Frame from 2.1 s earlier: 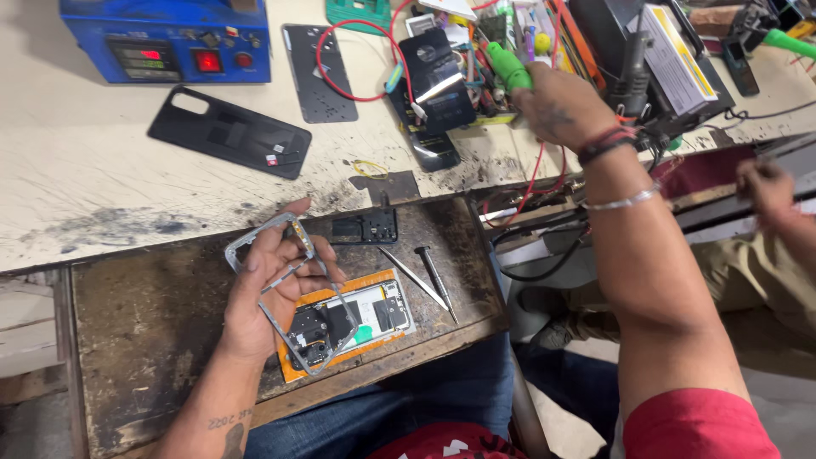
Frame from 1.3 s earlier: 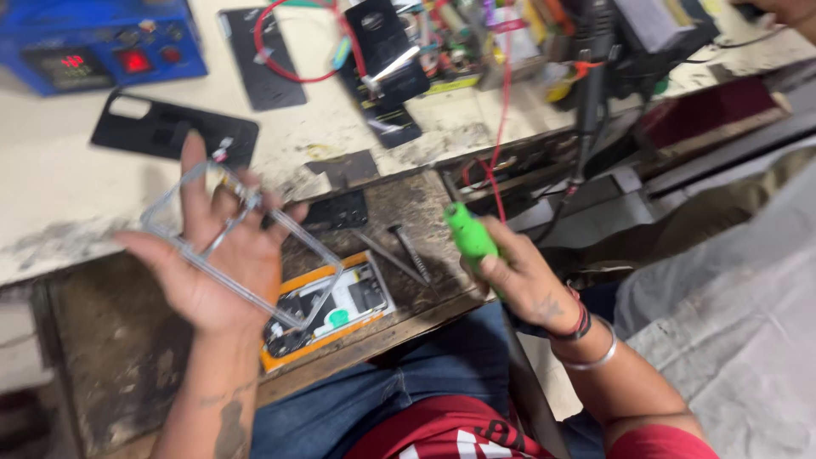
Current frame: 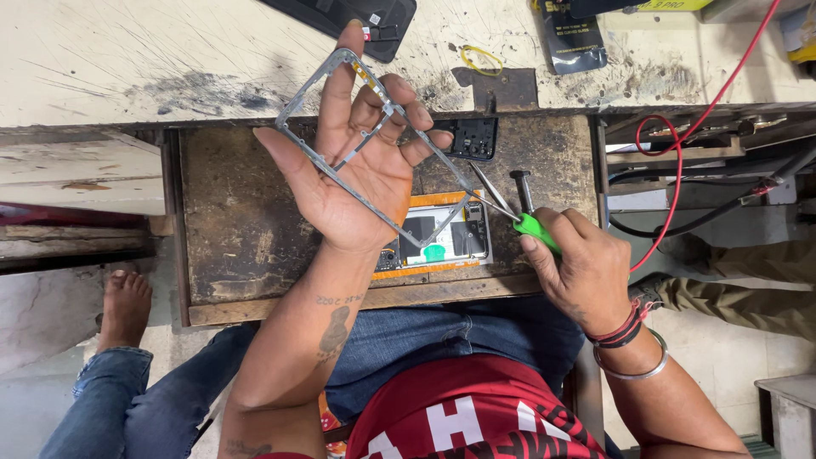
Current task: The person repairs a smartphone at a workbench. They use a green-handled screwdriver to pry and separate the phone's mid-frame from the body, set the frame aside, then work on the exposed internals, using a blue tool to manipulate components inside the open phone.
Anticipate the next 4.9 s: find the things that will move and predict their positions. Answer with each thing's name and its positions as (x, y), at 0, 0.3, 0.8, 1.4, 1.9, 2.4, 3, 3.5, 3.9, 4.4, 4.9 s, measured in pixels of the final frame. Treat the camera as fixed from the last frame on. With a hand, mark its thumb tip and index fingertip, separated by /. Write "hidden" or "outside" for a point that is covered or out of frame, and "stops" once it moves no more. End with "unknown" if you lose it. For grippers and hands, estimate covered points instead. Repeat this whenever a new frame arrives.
grey phone mid-frame: (372, 148) (382, 151) (389, 154) (402, 160) (405, 158) (446, 163) stops
green-handled screwdriver with red cord: (538, 231) (540, 231) (537, 229) (537, 225) (558, 231) (533, 186) (512, 177) (511, 176) (511, 175) (514, 172) (515, 170)
left hand: (252, 141)/(358, 47) (260, 131)/(372, 50) (276, 128)/(385, 56) (298, 120)/(404, 61) (310, 126)/(399, 64) (426, 133)/(434, 61) (436, 139)/(446, 74) (439, 141)/(450, 74) (438, 137)/(447, 74) (435, 138)/(446, 75) (432, 139)/(441, 75)
right hand: (521, 235)/(535, 217) (522, 237)/(536, 217) (523, 235)/(538, 214) (524, 230)/(539, 207) (540, 238)/(553, 217) (519, 188)/(527, 162) (494, 176)/(506, 148) (493, 175)/(506, 148) (495, 174)/(505, 146) (497, 167)/(506, 142) (499, 166)/(510, 142)

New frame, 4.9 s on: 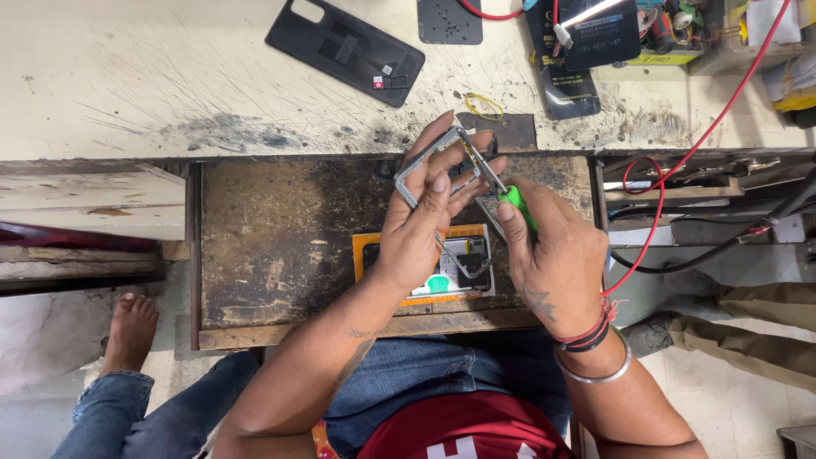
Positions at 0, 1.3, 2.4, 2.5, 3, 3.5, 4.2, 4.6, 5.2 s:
grey phone mid-frame: (456, 200) (461, 207) (465, 218) (466, 218) (470, 226) (461, 255) stops
green-handled screwdriver with red cord: (518, 205) (509, 212) (508, 217) (509, 217) (510, 217) (552, 196) (561, 220) (558, 222) (554, 223)
left hand: (438, 175)/(448, 117) (454, 177)/(466, 125) (466, 188)/(487, 151) (466, 187)/(479, 139) (467, 196)/(483, 155) (482, 200)/(499, 155) (465, 187)/(507, 149) (468, 191)/(509, 162) (471, 191)/(510, 162)
right hand: (502, 201)/(513, 179) (495, 212)/(503, 188) (494, 219)/(504, 190) (494, 218)/(504, 191) (496, 219)/(505, 191) (514, 209)/(531, 171) (541, 222)/(551, 197) (537, 223)/(548, 201) (533, 221)/(545, 200)

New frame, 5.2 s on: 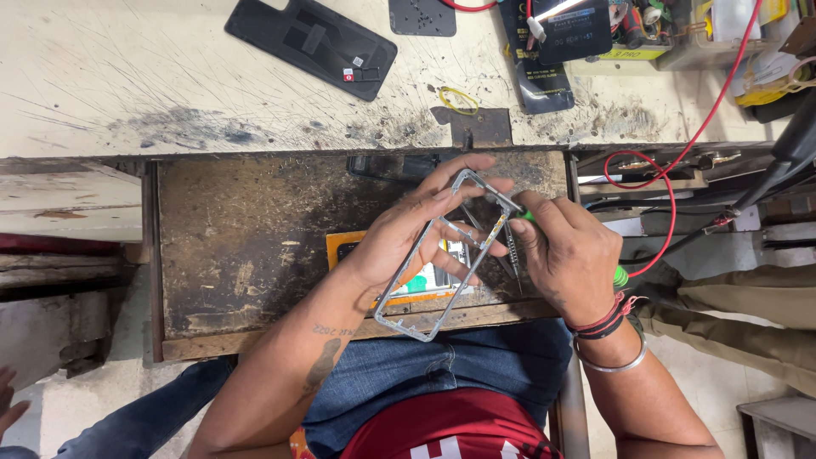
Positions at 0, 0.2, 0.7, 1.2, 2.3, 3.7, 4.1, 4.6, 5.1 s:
grey phone mid-frame: (444, 254) (446, 254) (444, 252) (444, 253) (441, 249) (442, 285) (474, 155) (425, 158) (424, 159)
green-handled screwdriver with red cord: (532, 219) (533, 219) (534, 218) (531, 220) (524, 226) (533, 230) (583, 209) (551, 223) (546, 233)
left hand: (448, 188)/(487, 158) (452, 189)/(490, 159) (449, 187)/(486, 158) (450, 189)/(488, 159) (445, 183)/(481, 153) (472, 224)/(494, 196) (431, 218)/(486, 160) (452, 194)/(480, 159) (455, 198)/(481, 162)
right hand: (511, 217)/(522, 195) (511, 218)/(522, 196) (513, 217)/(524, 195) (511, 219)/(521, 196) (504, 227)/(514, 205) (494, 246)/(492, 227) (556, 191)/(558, 184) (532, 219)/(534, 205) (520, 231)/(538, 219)

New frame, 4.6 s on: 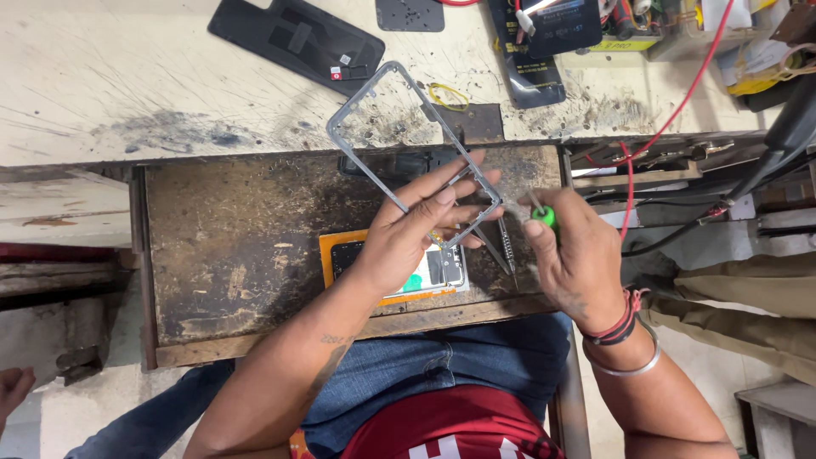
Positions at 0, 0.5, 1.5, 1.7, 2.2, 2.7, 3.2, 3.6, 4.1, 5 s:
grey phone mid-frame: (416, 156) (415, 157) (429, 163) (428, 163) (432, 167) (428, 165) (425, 168) (426, 170) (439, 171) (450, 178)
left hand: (444, 192)/(472, 156) (447, 195)/(473, 158) (456, 205)/(486, 176) (456, 204)/(487, 178) (456, 206)/(487, 182) (459, 205)/(484, 173) (458, 208)/(483, 168) (462, 209)/(484, 169) (459, 208)/(484, 173) (464, 215)/(490, 189)
right hand: (525, 215)/(528, 200) (514, 226)/(532, 214) (513, 225)/(527, 210) (514, 225)/(527, 211) (518, 221)/(533, 209) (515, 223)/(530, 213) (510, 221)/(523, 214) (525, 211)/(535, 206) (514, 224)/(527, 213) (517, 214)/(532, 203)

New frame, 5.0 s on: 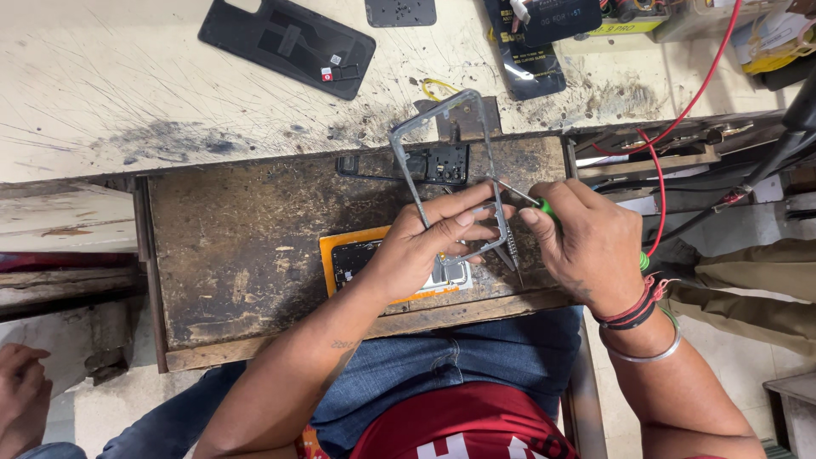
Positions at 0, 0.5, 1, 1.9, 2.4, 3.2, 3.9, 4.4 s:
green-handled screwdriver with red cord: (549, 210) (545, 217) (547, 211) (550, 202) (552, 199) (551, 196) (555, 185) (557, 178)
left hand: (466, 212)/(492, 184) (464, 210)/(488, 171) (466, 212)/(485, 168) (464, 212)/(483, 169) (466, 215)/(485, 169) stops
right hand: (521, 208)/(536, 196) (517, 216)/(531, 202) (518, 208)/(532, 196) (520, 200)/(534, 186) (522, 197)/(535, 183) (520, 194)/(535, 177) (522, 184)/(541, 169) (525, 177)/(545, 162)

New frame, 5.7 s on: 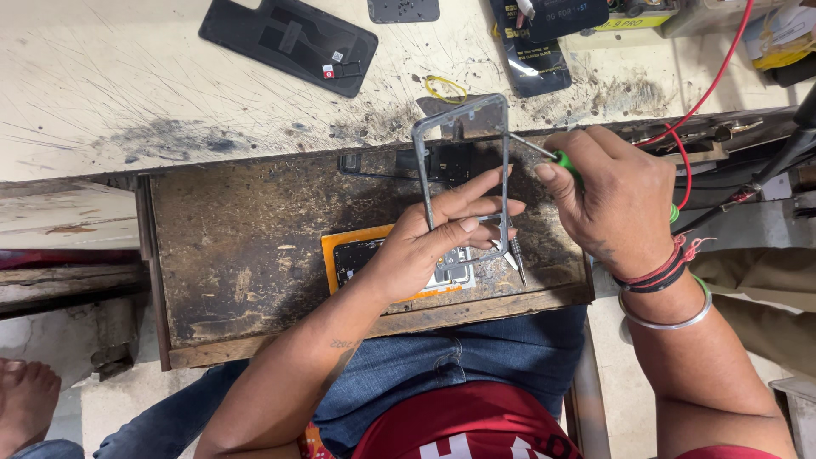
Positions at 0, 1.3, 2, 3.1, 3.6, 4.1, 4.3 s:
grey phone mid-frame: (465, 179) (468, 182) (478, 202) (444, 220) stops
green-handled screwdriver with red cord: (567, 163) (571, 161) (602, 143) (512, 218) (498, 217) stops
left hand: (475, 218)/(499, 170) (475, 222)/(502, 175) (479, 233)/(510, 187) (411, 178)/(453, 141) (403, 185)/(445, 132) stops
right hand: (531, 160)/(550, 147) (537, 159)/(556, 145) (571, 135)/(585, 131) (492, 216)/(508, 200) (476, 212)/(494, 209) stops

